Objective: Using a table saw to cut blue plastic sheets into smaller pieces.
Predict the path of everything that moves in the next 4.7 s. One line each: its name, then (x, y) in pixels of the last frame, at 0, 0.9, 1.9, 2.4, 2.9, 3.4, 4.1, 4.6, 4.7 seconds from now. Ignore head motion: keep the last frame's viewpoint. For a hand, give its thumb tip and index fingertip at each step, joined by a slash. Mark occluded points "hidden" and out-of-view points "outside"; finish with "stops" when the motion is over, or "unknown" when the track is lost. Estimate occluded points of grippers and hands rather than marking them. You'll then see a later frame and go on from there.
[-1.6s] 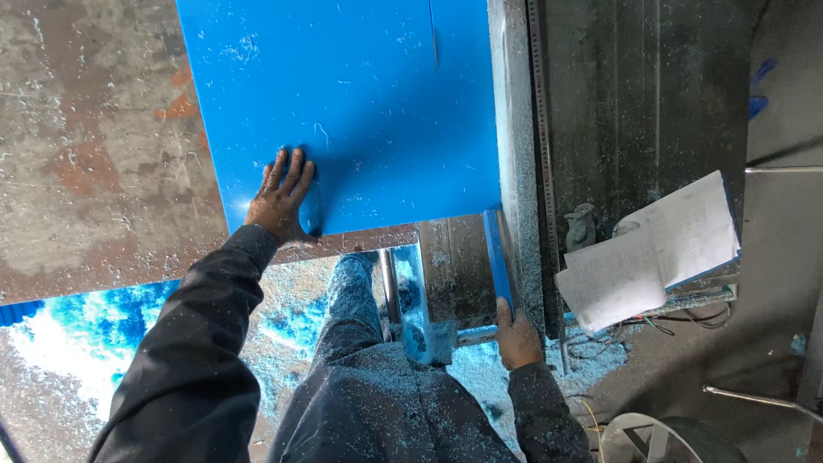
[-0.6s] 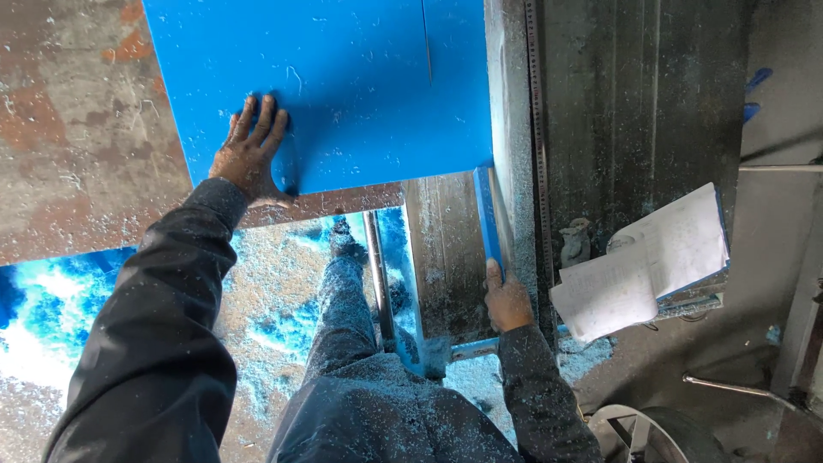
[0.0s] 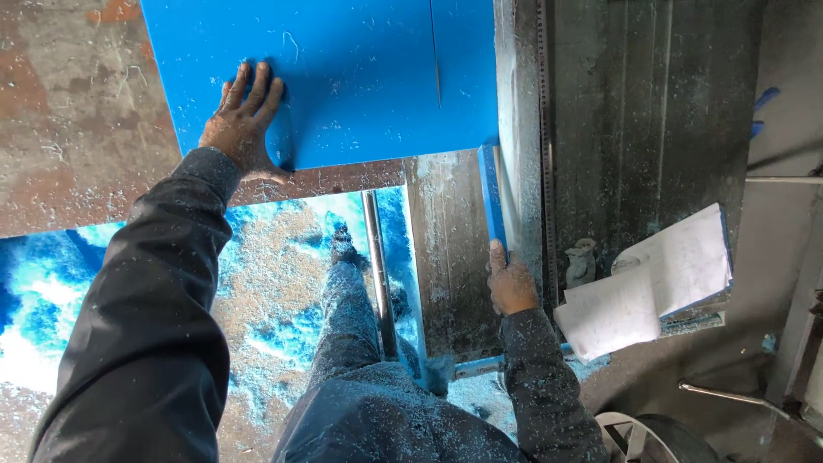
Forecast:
large blue plastic sheet: (324, 59) (284, 9) outside (242, 5) (242, 112) (276, 202) (254, 239) (352, 225) (354, 219)
blue push stick: (492, 202) (485, 104) (491, 32) (465, 213) (447, 286) (454, 311) (370, 281) (447, 288) (453, 287)
rusty metal sliding table: (82, 100) (60, 16) outside outside outside (52, 319) outside (68, 240) (68, 240)
left hand: (286, 184)/(281, 81) (271, 126)/(264, 13) (253, 116)/(237, 28) (258, 181)/(235, 109) (292, 283)/(263, 230) (323, 352)/(296, 305) (166, 267)/(140, 268) (264, 232)/(233, 219) (267, 229)/(236, 213)
right hand: (496, 243)/(494, 267) (491, 146)/(486, 183) (500, 77)/(492, 123) (471, 257)/(455, 280) (451, 334)/(450, 345) (453, 363)/(468, 357) (402, 321)/(419, 296) (452, 334)/(475, 326) (454, 332)/(478, 330)

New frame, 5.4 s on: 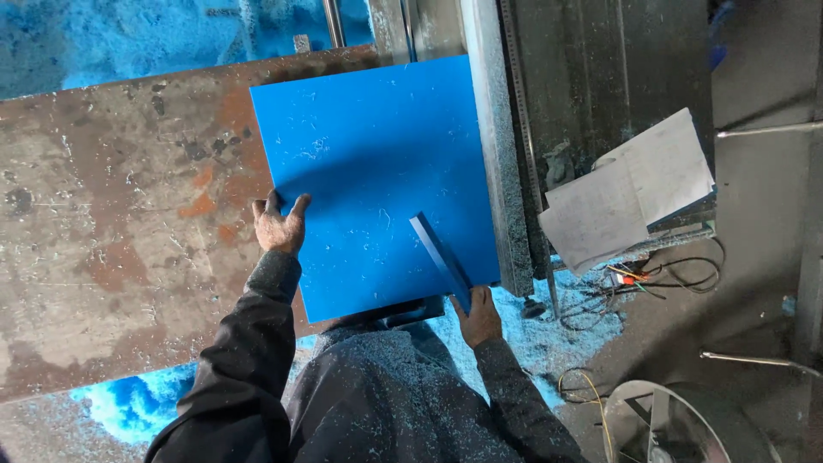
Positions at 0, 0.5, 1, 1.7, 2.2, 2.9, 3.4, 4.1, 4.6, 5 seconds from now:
large blue plastic sheet: (378, 188) (380, 183) (378, 168) (375, 179) (380, 174) (376, 163) (374, 159) (366, 148) (362, 137) (362, 134)
blue push stick: (442, 261) (443, 264) (507, 321) (501, 318) (501, 314) (500, 308) (500, 302) (497, 288) (495, 277) (494, 266)
rusty metal sliding table: (148, 229) (148, 229) (148, 229) (148, 229) (148, 229) (147, 224) (147, 219) (139, 207) (146, 199) (161, 202)
left hand: (308, 198)/(278, 189) (308, 200)/(277, 187) (339, 307)/(310, 247) (358, 306)/(346, 244) (362, 305)/(346, 239) (359, 299)/(343, 231) (361, 292)/(341, 226) (345, 287)/(336, 214) (344, 276)/(331, 203) (342, 269)/(329, 194)
right hand: (453, 300)/(472, 286) (455, 300)/(477, 274) (519, 361)/(513, 379) (514, 355)/(513, 376) (514, 352)/(512, 374) (510, 345)/(509, 364) (508, 340)/(510, 359) (506, 323)/(508, 346) (504, 311)/(505, 333) (502, 299)/(507, 321)

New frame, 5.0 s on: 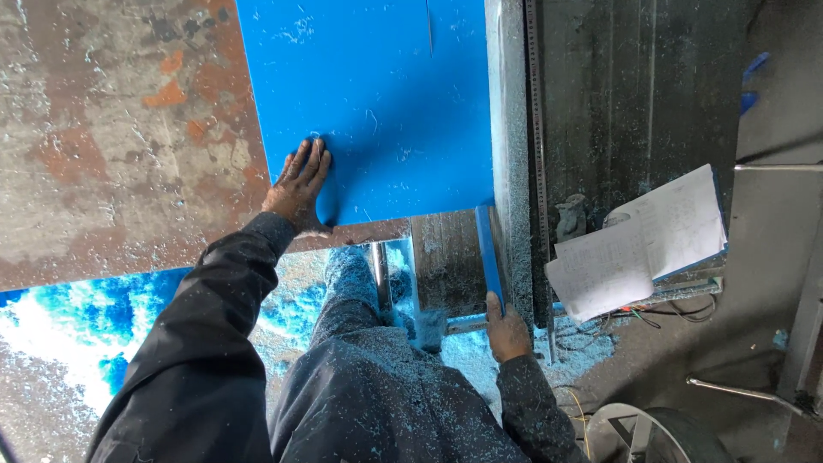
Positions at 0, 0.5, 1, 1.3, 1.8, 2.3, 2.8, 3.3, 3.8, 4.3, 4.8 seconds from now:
large blue plastic sheet: (373, 93) (370, 73) (369, 57) (368, 49) (367, 31) (350, 19) (352, 6) outside outside (341, 17) (330, 16)
blue push stick: (490, 260) (488, 233) (488, 201) (491, 192) (491, 165) (494, 132) (500, 57) (423, 187) (409, 205) (412, 175) (403, 156)
rusty metal sliding table: (134, 126) (139, 114) (152, 105) (149, 101) (149, 84) (154, 70) (152, 53) (166, 60) stops
narrow blue plastic strip: hidden hidden hidden hidden hidden (467, 21) outside hidden hidden hidden hidden
left hand: (329, 237)/(328, 153) (326, 212)/(322, 125) (327, 180)/(321, 89) (327, 170)/(319, 80) (322, 146)/(315, 49) (318, 116)/(313, 14) (317, 96)/outside (306, 58)/outside (287, 22)/outside (294, 44)/outside (296, 38)/outside
right hand: (493, 296)/(493, 319) (489, 268)/(495, 286) (492, 234)/(498, 253) (492, 225)/(495, 249) (493, 199)/(497, 223) (495, 169)/(497, 200) (507, 92)/(504, 132) (427, 232)/(419, 248) (393, 218)/(390, 233) (386, 188)/(396, 203) (391, 177)/(391, 186)

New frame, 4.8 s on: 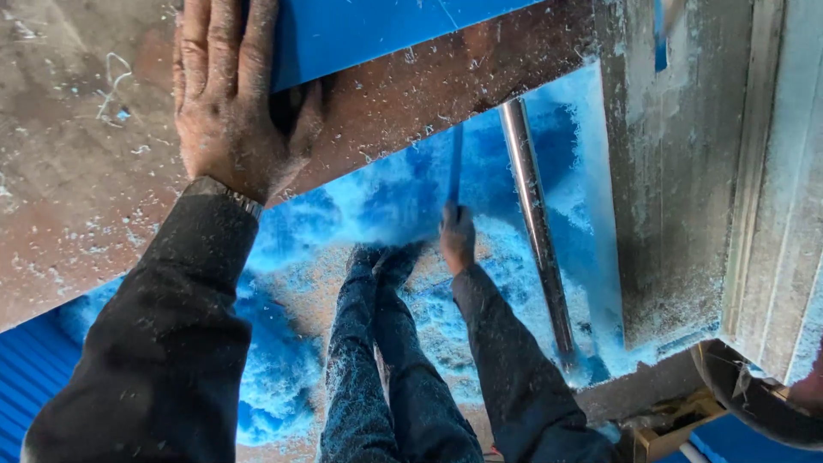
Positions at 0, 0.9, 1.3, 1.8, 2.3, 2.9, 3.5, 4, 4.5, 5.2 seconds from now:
large blue plastic sheet: (373, 26) (363, 10) outside outside (440, 11) (501, 167) (539, 221) (610, 190) (625, 167) (629, 131)
blue push stick: (455, 170) (348, 228) (388, 352) (490, 174) (519, 184) (540, 276) (565, 319) (614, 284) (636, 283) (711, 334)
rusty metal sliding table: (96, 131) (96, 131) (96, 131) outside (9, 158) (187, 292) (202, 373) (253, 293) stops
left hand: (314, 85)/outside (306, 68)/outside (312, 170)/(265, 91) (336, 246)/(303, 180) (383, 298)/(360, 247) (463, 379)/(437, 337) (491, 268)/(424, 245) (564, 243)/(509, 207) (576, 232)/(502, 184) (569, 326)/(582, 260)
right hand: (449, 204)/(446, 211) (358, 261)/(360, 274) (406, 405)/(416, 404) (499, 270)/(524, 255) (546, 241)/(581, 231) (573, 330)/(592, 298) (617, 352)/(604, 323) (637, 339)/(653, 307) (659, 343)/(664, 308) (743, 394)/(722, 402)

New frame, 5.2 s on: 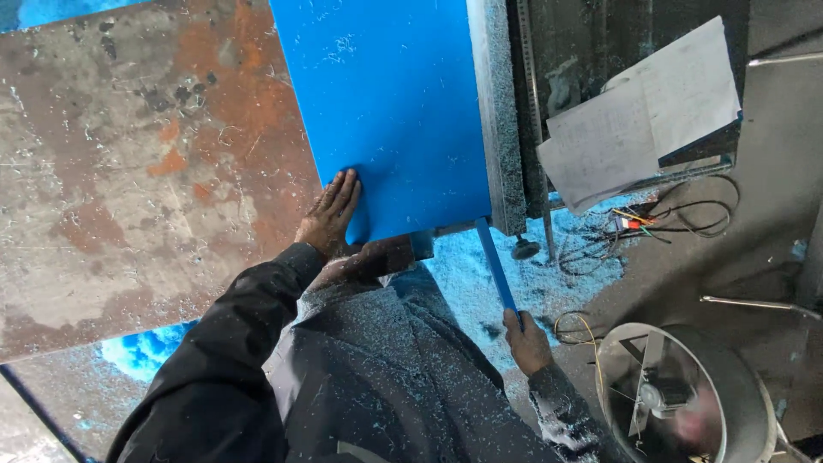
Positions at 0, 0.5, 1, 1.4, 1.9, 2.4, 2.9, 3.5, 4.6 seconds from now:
large blue plastic sheet: (392, 105) (386, 97) (387, 93) (386, 92) (384, 86) (378, 74) (365, 57) (363, 30) (349, 11)
blue push stick: (498, 270) (494, 264) (498, 263) (500, 261) (498, 252) (494, 242) (491, 225) (488, 199) (472, 152)
rusty metal sliding table: (154, 174) (154, 174) (154, 174) (132, 175) (127, 173) (125, 168) (126, 174) (138, 156) (147, 133)
left hand: (364, 236)/(355, 181) (368, 234)/(358, 178) (372, 236)/(359, 177) (364, 221)/(360, 175) (370, 230)/(358, 169) (366, 222)/(356, 159) (370, 215)/(344, 146) (378, 190)/(337, 118) (359, 144)/(315, 65)
right hand: (509, 311)/(508, 326) (505, 303)/(503, 320) (508, 302)/(507, 319) (507, 299)/(510, 319) (506, 288)/(508, 309) (502, 279)/(506, 296) (501, 262)/(505, 278) (497, 235)/(502, 254) (478, 187)/(490, 201)

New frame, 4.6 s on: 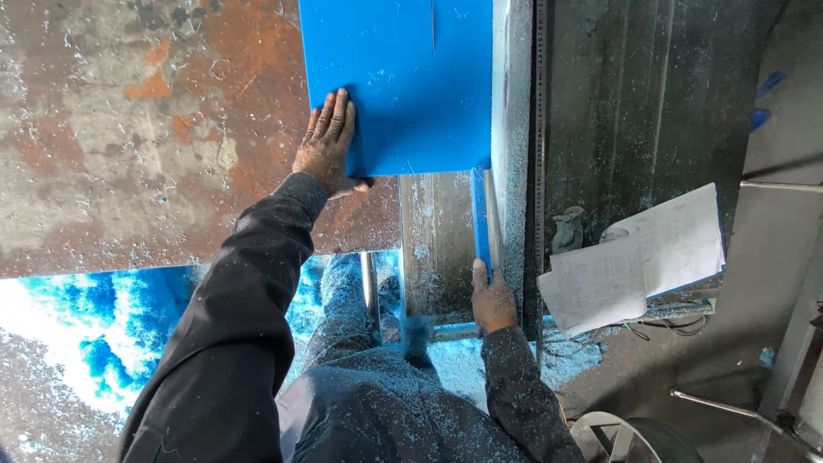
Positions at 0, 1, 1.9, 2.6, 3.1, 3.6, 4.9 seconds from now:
large blue plastic sheet: (399, 67) (389, 52) (364, 37) (349, 77) (351, 132) (351, 132) (387, 229)
blue push stick: (481, 224) (482, 199) (476, 104) (544, 218) (490, 303) (470, 342) (400, 317)
rusty metal sliding table: (154, 129) (149, 119) (167, 104) (138, 117) (124, 155) (111, 183) (152, 242)
left hand: (372, 189)/(349, 103) (364, 173)/(342, 74) (356, 130)/(337, 24) (350, 200)/(331, 145) (264, 191)/(283, 185) (265, 217)/(281, 208) (351, 253)/(335, 236)
right hand: (479, 262)/(486, 274) (480, 237)/(484, 255) (479, 137)/(477, 177) (539, 264)/(520, 282) (497, 353)/(487, 364) (475, 391)/(476, 398) (421, 352)/(426, 335)

